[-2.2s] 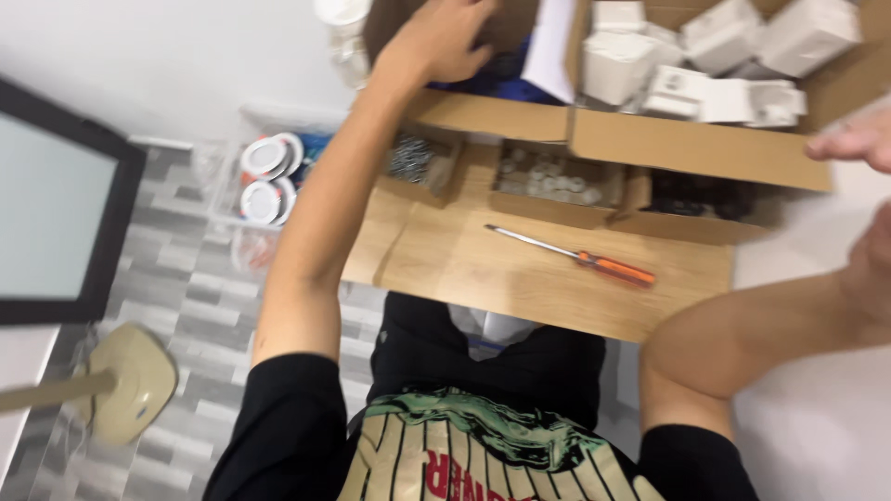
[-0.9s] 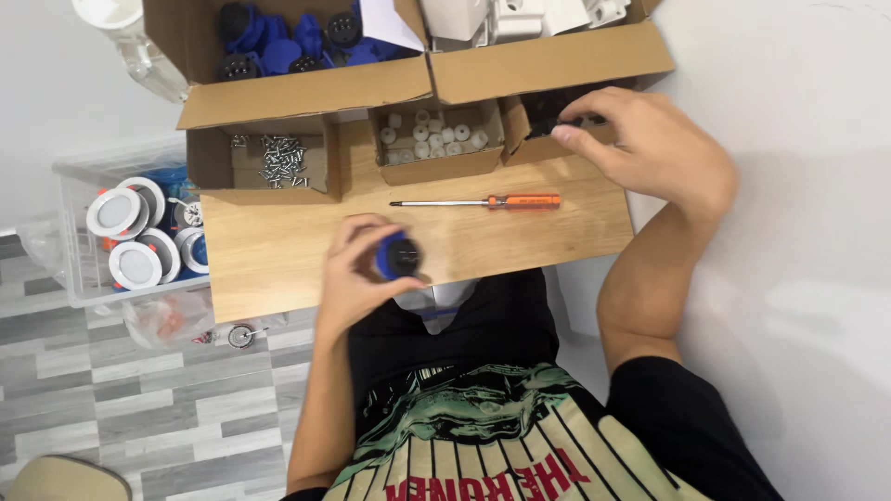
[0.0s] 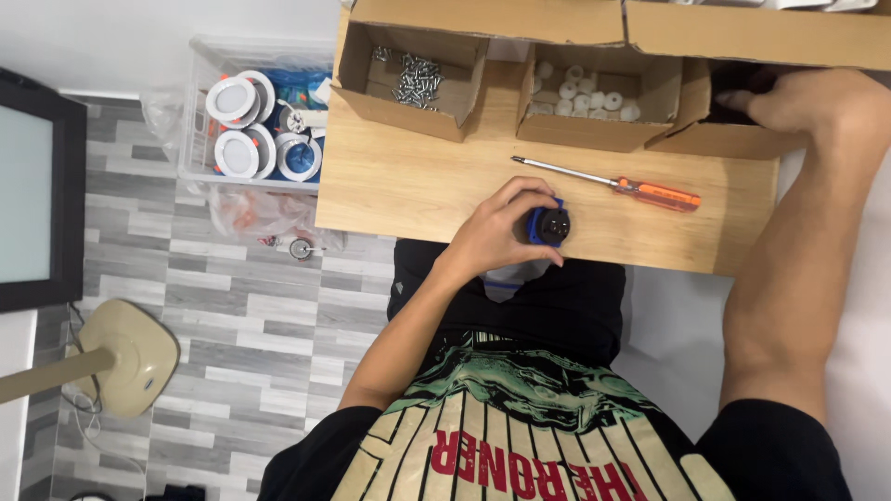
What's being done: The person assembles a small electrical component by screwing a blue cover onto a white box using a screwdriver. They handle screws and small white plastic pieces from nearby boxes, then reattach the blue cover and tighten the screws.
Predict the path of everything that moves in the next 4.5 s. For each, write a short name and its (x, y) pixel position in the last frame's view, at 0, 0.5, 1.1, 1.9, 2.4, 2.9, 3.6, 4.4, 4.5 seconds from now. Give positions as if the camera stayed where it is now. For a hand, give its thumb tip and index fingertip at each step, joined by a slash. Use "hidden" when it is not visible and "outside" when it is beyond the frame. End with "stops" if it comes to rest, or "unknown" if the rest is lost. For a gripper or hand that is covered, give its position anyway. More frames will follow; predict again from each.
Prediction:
black rubber gasket: hidden hidden (639, 230) (554, 233) (549, 227) stops
left hand: (562, 266)/(557, 208) (559, 268)/(550, 211) (548, 270)/(530, 214) (542, 230)/(546, 227) (534, 226)/(543, 224) (534, 229)/(539, 227) (539, 236)/(540, 225) (527, 237)/(535, 240) (527, 236)/(534, 241)
right hand: (719, 90)/(745, 99) (760, 109)/(777, 118) (685, 213)/(689, 214) (564, 247)/(573, 240) (560, 235)/(562, 231) (560, 236)/(561, 233) (558, 234)/(559, 231) (553, 241)/(555, 241) (553, 242)/(555, 243)

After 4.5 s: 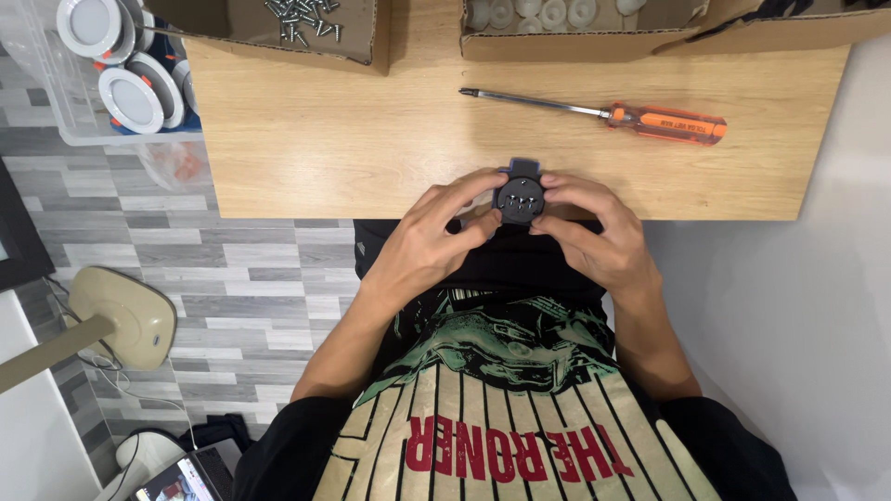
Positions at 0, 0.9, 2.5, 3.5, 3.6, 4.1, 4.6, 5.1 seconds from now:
blue socket cover with black core: (519, 196) (520, 204) (518, 204) (497, 170) (496, 169) (493, 178) (459, 201) (445, 202)
black rubber gasket: (519, 202) (520, 210) (519, 210) (497, 178) (497, 177) (494, 185) (460, 205) (447, 203)
white plastic box: hidden hidden hidden hidden hidden outside (590, 200) (532, 204)
left hand: (493, 213)/(503, 219) (517, 229)/(496, 202) (502, 194)/(507, 172) (509, 211)/(499, 122) (510, 212)/(498, 122) (502, 217)/(493, 132) (445, 236)/(438, 158) (451, 244)/(419, 165)
right hand: (529, 214)/(532, 217) (549, 211)/(547, 202) (545, 195)/(550, 184) outside outside (797, 61)/outside (553, 231)/(604, 151) (509, 225)/(528, 166)

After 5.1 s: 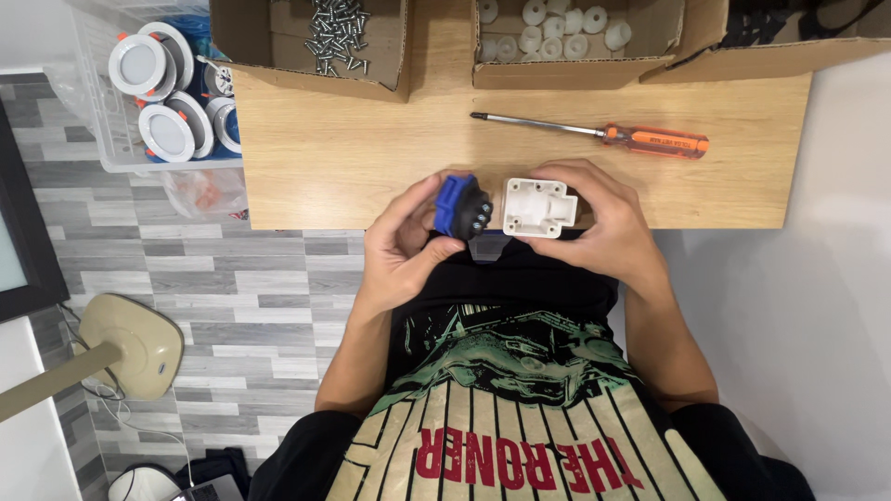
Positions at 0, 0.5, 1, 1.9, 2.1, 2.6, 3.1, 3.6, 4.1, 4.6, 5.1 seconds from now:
blue socket cover with black core: (461, 207) (536, 212) (537, 210) (545, 200) (543, 199) (544, 207) (540, 215) stops
white plastic box: (539, 209) (550, 209) (549, 210) (556, 193) (555, 191) (548, 214) (544, 220) stops
small white plastic plug: hidden hidden hidden hidden hidden hidden hidden hidden hidden (602, 214) (597, 247)
left hand: (466, 246)/(439, 173) (534, 239)/(543, 204) (532, 234)/(546, 203) (548, 224)/(556, 201) (548, 223)/(559, 200) (551, 242)/(559, 203) (612, 57)/(584, 9) (651, 19)/outside unknown
right hand: (518, 230)/(535, 175) (522, 231)/(531, 174) (526, 227)/(533, 178) (530, 224)/(551, 190) (531, 221)/(551, 187) (534, 232)/(557, 185) (553, 251)/(570, 168) (574, 238)/(573, 172) (585, 234)/(576, 171) (600, 250)/(627, 210) (588, 256)/(611, 247)

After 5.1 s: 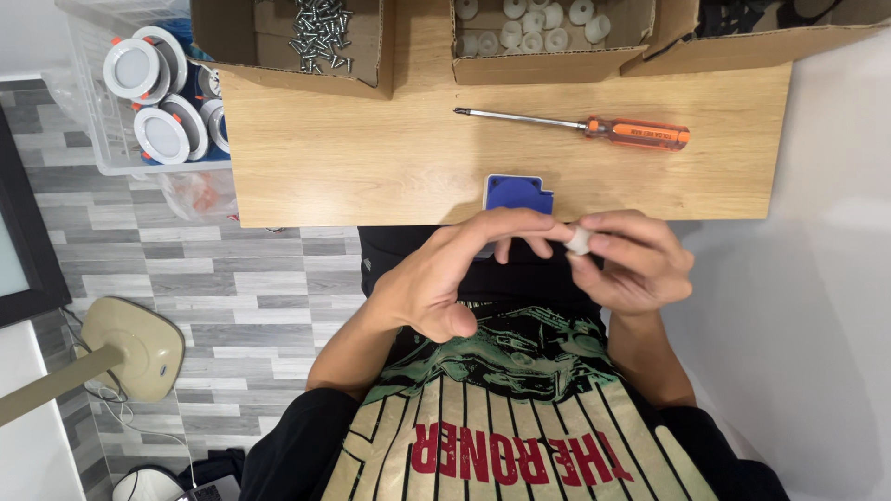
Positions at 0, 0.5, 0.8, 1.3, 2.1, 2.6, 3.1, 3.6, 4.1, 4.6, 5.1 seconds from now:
blue socket cover with black core: (517, 196) (518, 201) (519, 202) (518, 213) (522, 229) (526, 236) (512, 234) (505, 208) stops
white plastic box: (511, 195) (514, 203) (516, 204) (516, 208) (525, 201) (529, 198) (512, 206) (500, 205) stops
small white plastic plug: (578, 239) (590, 210) (581, 208) (560, 214) (561, 218) hidden hidden hidden hidden hidden hidden
orange-handled screwdriver: (578, 125) (578, 125) (578, 125) (578, 125) (578, 125) (578, 125) (578, 125) (578, 125) (587, 130) (533, 103) (377, 16)
left hand: (466, 326)/(546, 224) (529, 244)/(521, 189) (517, 228)/(518, 187) (516, 238)/(510, 196) (521, 246)/(517, 218) (522, 241)/(524, 230) (508, 253)/(502, 220) (504, 240)/(489, 199) stops
right hand: (573, 250)/(594, 240) (584, 220)/(606, 202) (577, 215)/(593, 197) (560, 219)/(564, 206) (556, 224)/(560, 209) (573, 209)/(555, 212) (555, 237)/(550, 216) (597, 165)/(617, 136) (617, 150)/(637, 124) (624, 141)/(667, 98) (409, 33)/(409, 13)

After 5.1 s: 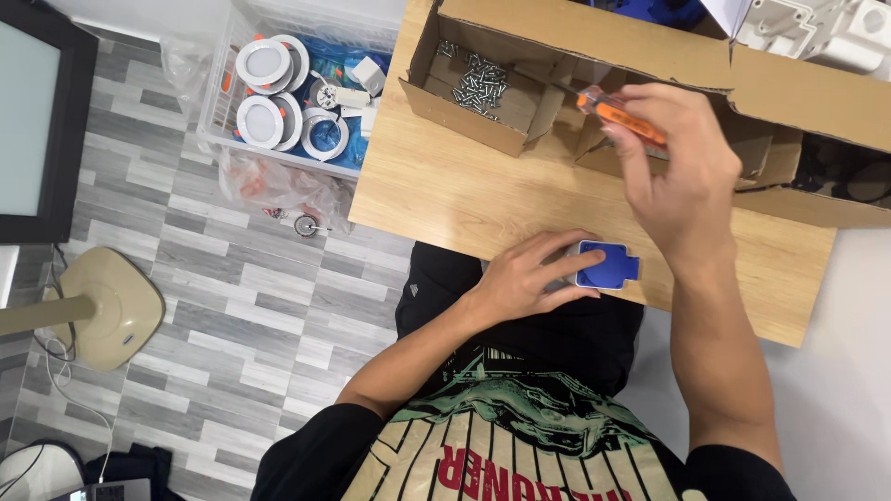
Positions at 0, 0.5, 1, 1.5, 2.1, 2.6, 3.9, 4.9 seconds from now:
orange-handled screwdriver: (585, 99) (579, 96) (682, 148) (751, 266) (730, 299) (751, 305) (782, 244) (757, 234)
small metal screw: hidden hidden (530, 95) (573, 195) (579, 247) (592, 265) (722, 259) (711, 257)
left hand: (599, 295)/(600, 254) (598, 295)/(600, 254) (594, 299)/(597, 242) (578, 237)/(566, 194) (580, 253)/(580, 243) (589, 269)/(590, 266) (623, 298)/(621, 240) (621, 292)/(621, 239)
right hand: (617, 118)/(628, 106) (613, 112)/(627, 101) (763, 177)/(789, 168) (880, 318)/(876, 297) (841, 349)/(856, 326) (871, 355)/outside (808, 253)/outside (739, 244)/(858, 186)

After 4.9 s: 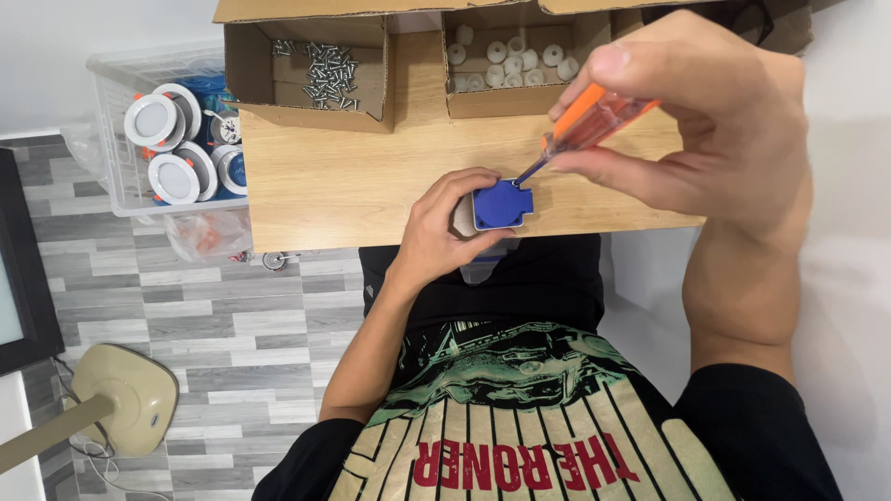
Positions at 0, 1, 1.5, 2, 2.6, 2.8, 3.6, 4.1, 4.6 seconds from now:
orange-handled screwdriver: (560, 142) (568, 152) (566, 163) (569, 161) (567, 156) (565, 149) (573, 157) (583, 158) (578, 169)
right hand: (552, 157)/(595, 61) (529, 170)/(587, 111) (603, 175)/(592, 119) (522, 177)/(572, 113) (550, 162)/(581, 88) (528, 157)/(576, 80) (589, 166)/(593, 73) (512, 192)/(583, 88) (620, 174)/(569, 129)

